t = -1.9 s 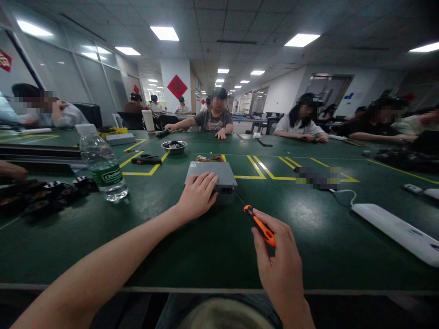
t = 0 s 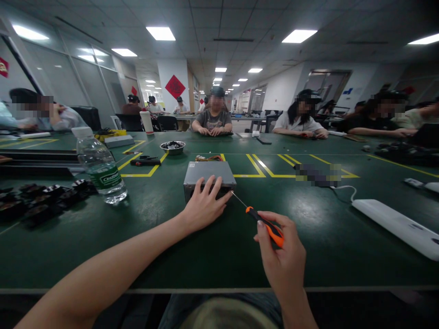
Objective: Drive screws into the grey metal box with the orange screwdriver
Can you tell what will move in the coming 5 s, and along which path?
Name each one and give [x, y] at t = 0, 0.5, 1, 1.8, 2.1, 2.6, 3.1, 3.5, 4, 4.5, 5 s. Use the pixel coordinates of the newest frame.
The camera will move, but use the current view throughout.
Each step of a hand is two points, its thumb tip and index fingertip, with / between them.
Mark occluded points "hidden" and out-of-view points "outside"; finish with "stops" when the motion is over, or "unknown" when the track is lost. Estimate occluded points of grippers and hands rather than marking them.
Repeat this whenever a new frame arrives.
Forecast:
orange and black screwdriver: [258, 218] [251, 221] [242, 218] [230, 215] [228, 221] [235, 216] [230, 219] [230, 220] [226, 221] [227, 217] [229, 215]
left hand: [224, 205]/[232, 191] [218, 197]/[220, 180] [216, 195]/[218, 178] stops
right hand: [262, 224]/[262, 216] [256, 230]/[254, 223] [245, 226]/[240, 220] [235, 234]/[223, 224] [228, 245]/[224, 243] [234, 231]/[229, 232] [226, 235]/[223, 230] [223, 234]/[221, 229] [221, 235]/[216, 241] [225, 233]/[219, 236] [225, 231]/[220, 233]

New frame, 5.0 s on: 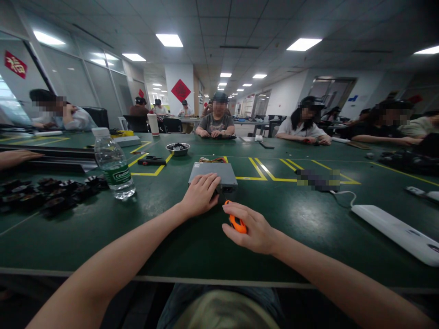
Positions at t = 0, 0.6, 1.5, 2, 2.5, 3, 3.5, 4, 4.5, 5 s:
orange and black screwdriver: [232, 212] [233, 213] [232, 214] [236, 211] [234, 209] [230, 216] [244, 214] stops
right hand: [228, 226]/[223, 228] [230, 226]/[227, 229] [229, 227]/[225, 229] [236, 222]/[229, 224] [236, 223]/[230, 225] [231, 230]/[226, 233] [245, 228]/[242, 233] [248, 227]/[245, 229] [244, 227]/[246, 226] [240, 226]/[239, 230]

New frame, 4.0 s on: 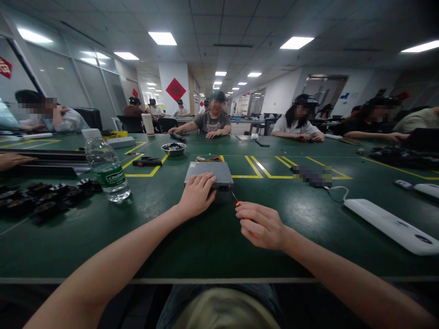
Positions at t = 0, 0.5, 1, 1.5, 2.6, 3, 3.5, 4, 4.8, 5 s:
orange and black screwdriver: [241, 210] [243, 212] [241, 213] [241, 212] [243, 209] [244, 209] [243, 209] [243, 208] [235, 217] [236, 215]
right hand: [243, 225]/[240, 227] [239, 226]/[241, 224] [236, 225]/[235, 229] [237, 223]/[233, 228] [240, 219]/[237, 223] [240, 218]/[237, 222] [241, 219]/[235, 222] [241, 221]/[236, 222] [237, 226]/[228, 224] [238, 228]/[230, 231]

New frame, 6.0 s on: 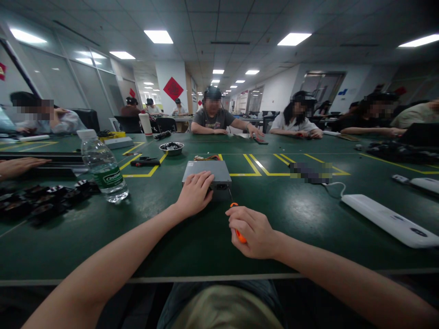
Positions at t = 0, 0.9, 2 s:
orange and black screwdriver: [237, 216] [242, 211] [247, 212]
right hand: [235, 229]/[230, 229] [244, 220]/[237, 217] [248, 220]/[246, 211]

